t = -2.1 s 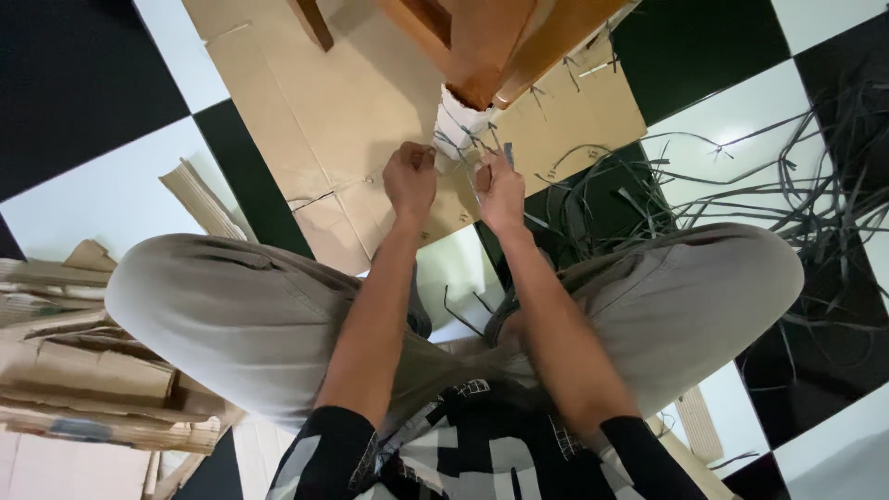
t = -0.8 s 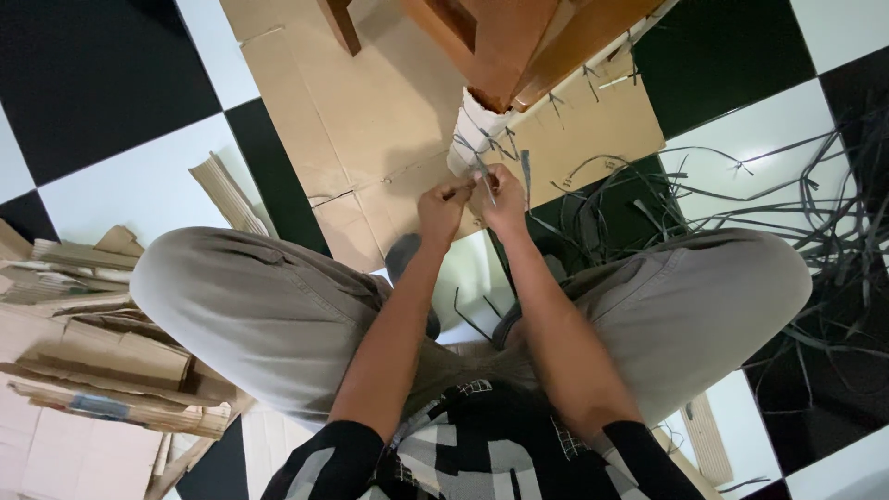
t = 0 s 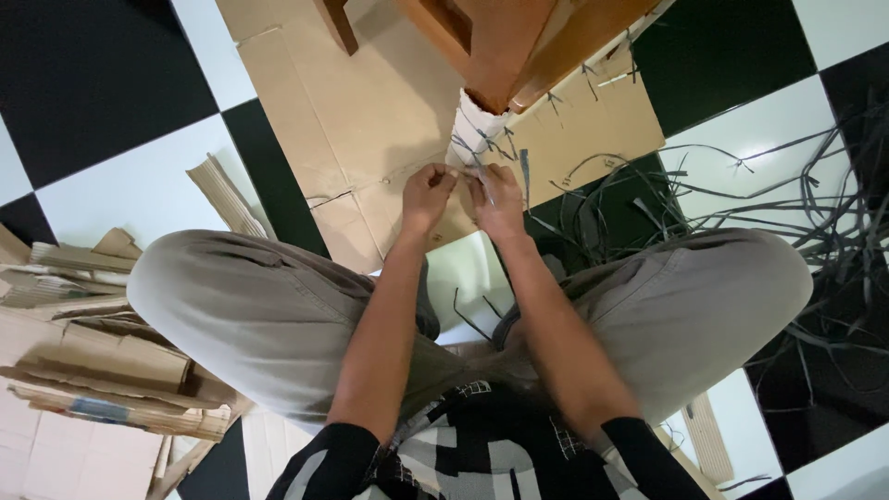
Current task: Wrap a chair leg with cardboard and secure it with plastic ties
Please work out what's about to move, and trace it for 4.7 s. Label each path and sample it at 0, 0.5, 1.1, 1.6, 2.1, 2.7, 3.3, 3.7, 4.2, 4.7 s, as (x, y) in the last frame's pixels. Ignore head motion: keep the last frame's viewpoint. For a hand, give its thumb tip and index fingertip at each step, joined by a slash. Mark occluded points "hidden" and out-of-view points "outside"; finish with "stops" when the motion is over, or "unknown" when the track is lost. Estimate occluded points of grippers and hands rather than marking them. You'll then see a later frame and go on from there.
left hand: (451, 173)/(453, 177) (461, 171)/(461, 173) (463, 169)/(464, 172) (462, 171)/(463, 179) (460, 174)/(457, 174) (449, 168)/(450, 172) (445, 157)/(449, 162) (443, 152)/(448, 157) (471, 192)/(468, 197) (518, 219)/(517, 221)
right hand: (471, 177)/(468, 176) (470, 178)/(473, 177) (475, 175)/(480, 177) (474, 176)/(469, 170) (479, 178)/(470, 166) (475, 180)/(478, 177) (480, 187)/(483, 183) (476, 189)/(480, 186) (484, 205)/(488, 206) (534, 230)/(534, 232)

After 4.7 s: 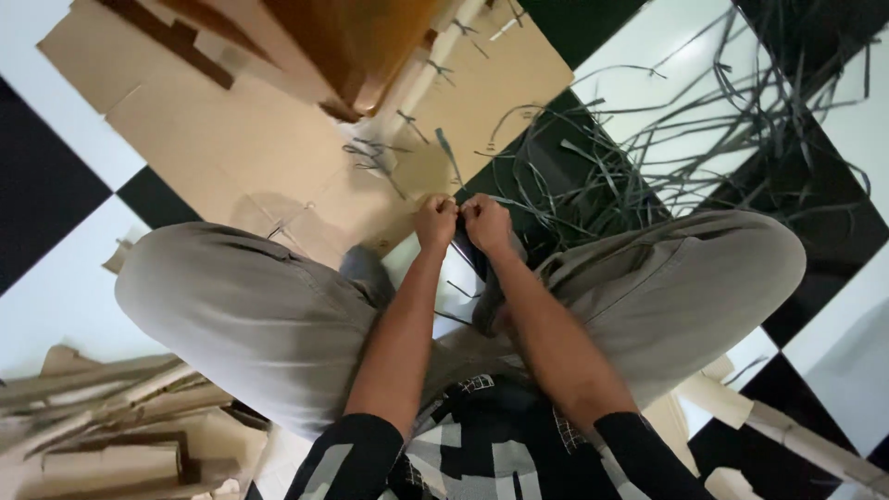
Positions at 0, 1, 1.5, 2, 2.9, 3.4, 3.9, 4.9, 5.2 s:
dark grey plastic tie: (460, 211) (525, 202) (518, 209) (460, 182) (422, 127) (428, 137) (397, 130) (394, 142) (399, 146)
left hand: (451, 202)/(452, 203) (484, 208)/(484, 211) (488, 196)/(488, 197) (458, 177)/(455, 189) (367, 124)/(371, 131) (378, 147)/(374, 155) (384, 151)/(383, 151) (394, 163)/(394, 160) (409, 184)/(407, 170)
right hand: (467, 209)/(469, 210) (584, 153)/(582, 156) (604, 126)/(598, 117) (465, 187)/(471, 185) (435, 131)/(436, 125) (443, 125)/(445, 132) (423, 151)/(423, 150) (400, 176)/(400, 181) (404, 182)/(404, 185)

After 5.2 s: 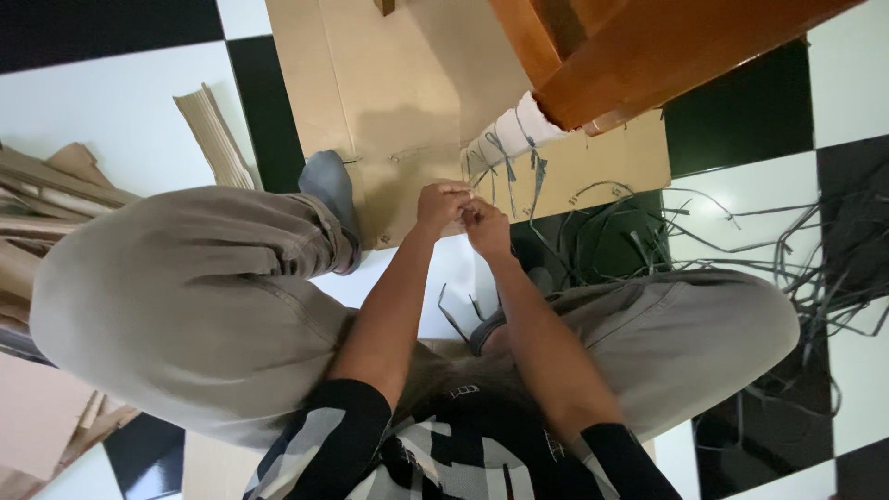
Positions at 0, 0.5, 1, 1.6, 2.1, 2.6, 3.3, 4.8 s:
left hand: (463, 214)/(467, 201) (463, 198)/(452, 204) (463, 194)/(452, 205) (456, 206)/(461, 211) (455, 190)/(454, 200) (464, 181)/(450, 182) (461, 194)/(468, 187) (445, 171)/(443, 171)
right hand: (464, 213)/(462, 214) (464, 217)/(458, 215) (473, 188)/(473, 199) (472, 196)/(470, 200) (478, 198)/(471, 199) (477, 203)/(475, 201) (479, 188)/(476, 203) (514, 196)/(521, 180)

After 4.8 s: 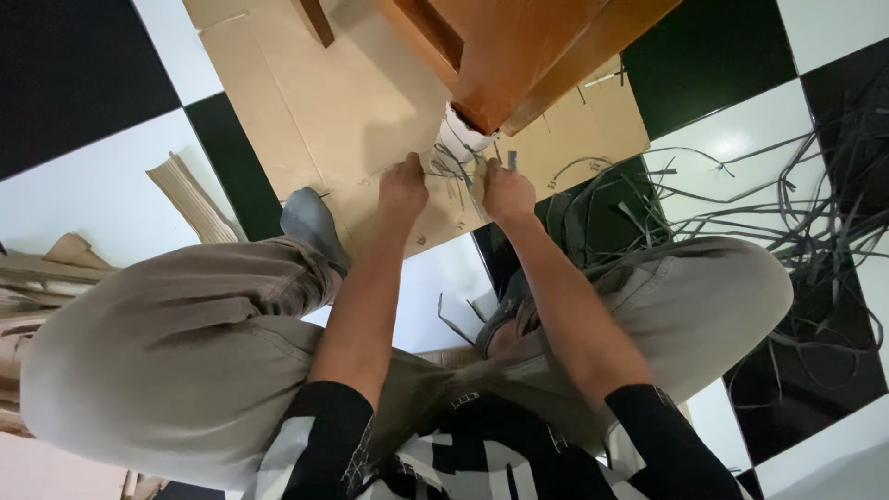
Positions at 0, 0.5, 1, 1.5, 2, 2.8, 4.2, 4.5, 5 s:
left hand: (418, 170)/(416, 171) (428, 198)/(427, 200) (448, 205)/(445, 204) (443, 200)/(446, 200) (429, 188)/(431, 184) (441, 185)/(440, 190) (442, 191)/(439, 189) (431, 176)/(427, 180) (427, 164)/(425, 169)
right hand: (490, 182)/(495, 165) (487, 197)/(491, 197) (455, 220)/(458, 219) (446, 182)/(456, 182) (446, 184)/(447, 179) (448, 186)/(459, 193) (451, 188)/(461, 192) (457, 183)/(467, 185) (457, 191)/(458, 176)

